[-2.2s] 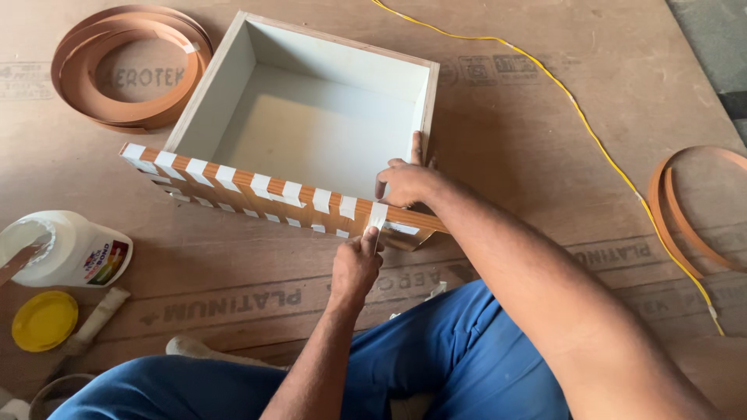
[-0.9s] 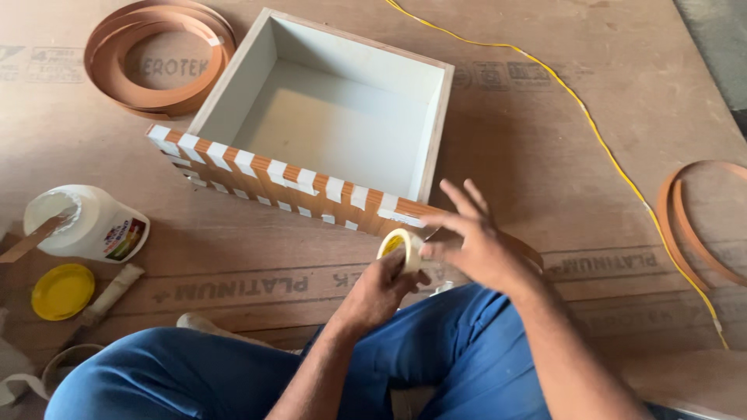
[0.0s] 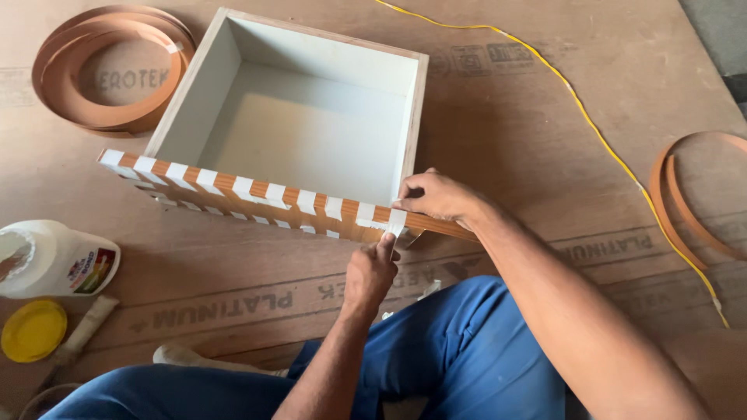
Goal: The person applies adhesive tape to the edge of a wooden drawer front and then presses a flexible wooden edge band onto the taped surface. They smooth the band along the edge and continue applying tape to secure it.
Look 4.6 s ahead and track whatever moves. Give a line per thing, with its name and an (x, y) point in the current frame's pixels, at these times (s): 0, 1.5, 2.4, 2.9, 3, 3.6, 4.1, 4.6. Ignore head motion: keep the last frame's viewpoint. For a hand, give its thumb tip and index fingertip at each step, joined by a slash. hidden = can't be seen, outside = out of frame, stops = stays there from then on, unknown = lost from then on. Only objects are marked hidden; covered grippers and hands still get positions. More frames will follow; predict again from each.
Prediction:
masking tape roll: (378, 249) (361, 266) (359, 302) stops
wood-grain edge band strip: (432, 224) (466, 231) (463, 241) (466, 244) (463, 246) (464, 253) stops
left hand: (389, 237)/(396, 261) (383, 262)/(372, 273) (405, 227)/(404, 204) (416, 245)/(407, 212) (416, 252)/(408, 212) (410, 260)/(419, 217) (399, 253)/(422, 221) (408, 268)/(422, 224)
right hand: (395, 212)/(403, 207) (393, 232)/(407, 197) (440, 239)/(443, 220) (441, 247)/(448, 226) (433, 258)/(446, 232) (420, 267)/(443, 225) (422, 272)/(446, 230) (420, 273)/(436, 232)

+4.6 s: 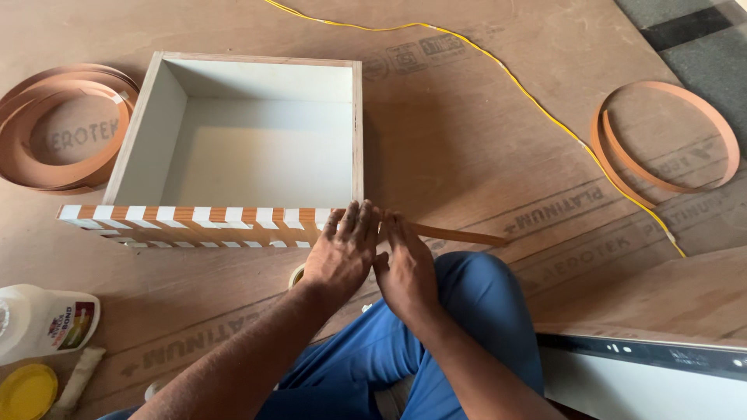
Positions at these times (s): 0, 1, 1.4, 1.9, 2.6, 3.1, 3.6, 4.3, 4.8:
masking tape roll: (300, 278) (300, 278) (300, 278) (300, 278) (300, 278) (300, 278) (300, 278) (323, 271) (365, 283)
wood-grain edge band strip: (414, 229) (407, 229) (394, 227) (387, 228) (395, 228) (411, 239) (425, 246) (376, 228) (376, 228)
left hand: (371, 251)/(375, 208) (382, 230)/(352, 199) (384, 213)/(358, 194) (374, 210)/(365, 197) (355, 235)/(331, 204) (362, 234)/(373, 209) (368, 221)/(375, 205) (345, 283)/(336, 276) (379, 309)/(376, 291)
right hand: (382, 253)/(389, 212) (400, 223)/(398, 203) (391, 223)/(389, 209) (386, 222)/(383, 208) (394, 228)/(394, 208) (382, 228)/(382, 215) (381, 232)/(385, 198) (376, 237)/(386, 199) (391, 238)/(386, 242)

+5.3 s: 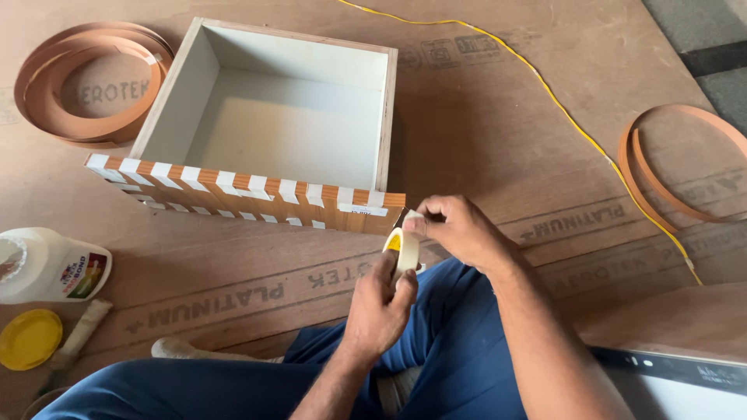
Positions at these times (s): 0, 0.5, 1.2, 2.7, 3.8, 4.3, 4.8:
wooden drawer with white interior: (266, 131) (266, 131) (266, 131) (266, 131) (278, 133) (271, 128) (270, 96)
masking tape roll: (402, 250) (383, 236) (383, 232) (381, 236) (315, 289) stops
wood-grain edge band strip: (409, 210) (409, 210) (409, 210) (410, 205) (463, 234) (463, 234) (440, 106)
left hand: (410, 270)/(406, 265) (388, 224)/(395, 238) (390, 223)/(397, 241) (390, 215)/(399, 242) (348, 224)/(331, 167) (344, 210)/(324, 189) (306, 110)/(274, 87)
right hand: (405, 225)/(407, 227) (390, 189)/(396, 190) (388, 188)/(394, 190) (386, 212)/(397, 199) (398, 259)/(408, 254) (421, 250)/(390, 243) (455, 158)/(432, 136)

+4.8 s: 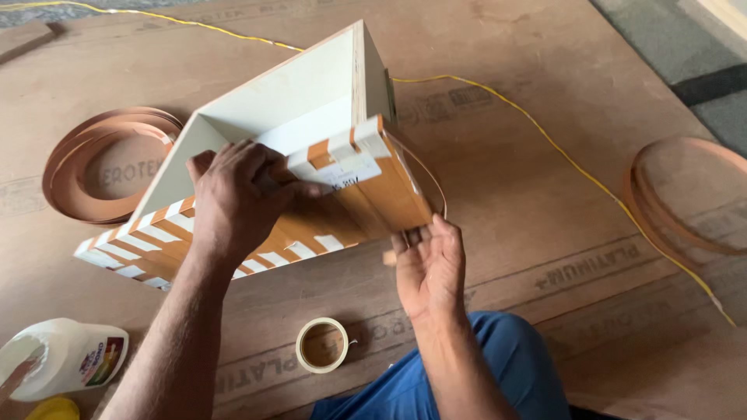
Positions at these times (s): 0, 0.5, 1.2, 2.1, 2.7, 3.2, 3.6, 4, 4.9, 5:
wooden drawer with white interior: (274, 175) (255, 153) (186, 206) (164, 226) (139, 242) (94, 283) (102, 270) (103, 276) (109, 286) (111, 281)
masking tape roll: (322, 344) (322, 344) (322, 344) (318, 367) (340, 383) stops
wood-grain edge band strip: (427, 170) (354, 73) (240, 87) (171, 93) (172, 129) (110, 172) (164, 175) (177, 166) (196, 162) (205, 160)
left hand: (306, 185)/(277, 169) (246, 165)/(201, 172) (139, 232)/(146, 234) (78, 267)/(93, 270) (67, 290)/(76, 274) outside outside outside outside/(47, 208) (34, 248)/(90, 200)
right hand: (444, 218)/(422, 196) (382, 139)/(384, 101) (248, 150)/(248, 101) (287, 355)/(306, 287) (284, 323)/(307, 274) (207, 240)/(215, 215) (212, 238)/(224, 218) (206, 241)/(219, 216) (202, 247)/(211, 221) (206, 243)/(218, 226)

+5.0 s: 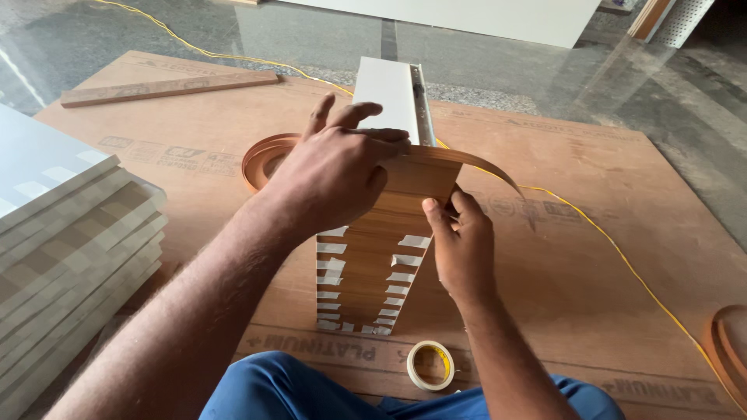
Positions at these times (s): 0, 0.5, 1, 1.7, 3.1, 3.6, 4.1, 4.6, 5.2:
wood-grain edge band strip: (441, 154) (455, 154) (441, 150) (457, 161) (435, 90) (438, 64) (437, 65) (428, 77) (435, 76)
flat glue spreader stick: (205, 266) (205, 266) (205, 266) (205, 263) (291, 261) (406, 156) (436, 178) (403, 163) (414, 152)
left hand: (378, 164)/(406, 151) (427, 163)/(455, 149) (189, 299)/(189, 283) (194, 266)/(193, 264) (247, 306)/(245, 297) (381, 208)/(394, 164) (400, 242)/(427, 187) (377, 198)/(368, 164) (394, 188)/(398, 165)
right hand: (428, 201)/(429, 196) (426, 200)/(427, 198) (446, 225)/(446, 207) (490, 175)/(480, 151) (496, 97)/(505, 53) (482, 71)/(487, 32) (482, 72)/(485, 36) stops

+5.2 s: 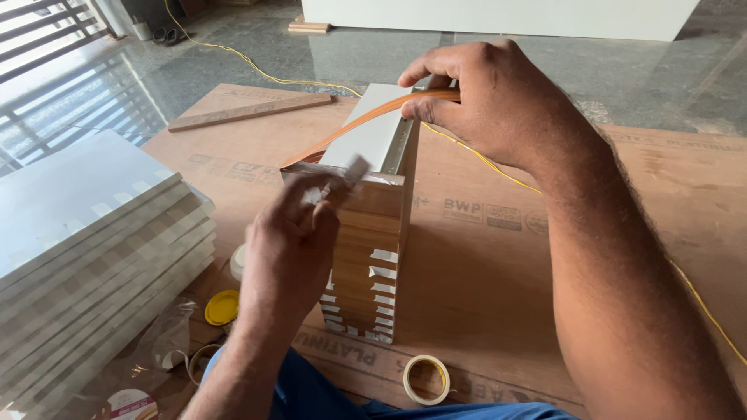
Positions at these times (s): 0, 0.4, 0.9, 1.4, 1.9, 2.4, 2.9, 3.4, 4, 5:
wood-grain edge band strip: (379, 111) (381, 111) (379, 110) (378, 110) (378, 112) (379, 112) (370, 97) (367, 95) (366, 98) (366, 104)
flat glue spreader stick: (348, 180) (385, 186) (396, 182) (373, 190) (371, 177) (344, 179) (305, 169) (297, 179) (299, 186) (376, 186)
left hand: (334, 210)/(346, 190) (373, 215)/(364, 216) (373, 211)/(370, 193) (358, 238)/(357, 203) (360, 209)/(361, 191) (335, 202)/(334, 194) (303, 207)/(296, 183) (294, 204)/(287, 187) (295, 217)/(289, 195) (361, 214)/(363, 192)
right hand: (405, 109)/(406, 81) (407, 112)/(405, 82) (407, 109)/(405, 81) (407, 109)/(405, 83) (405, 111)/(406, 86) (408, 111)/(406, 87) (398, 94)/(401, 69) (390, 91)/(395, 66) (392, 96)/(395, 69) (394, 104)/(399, 80)

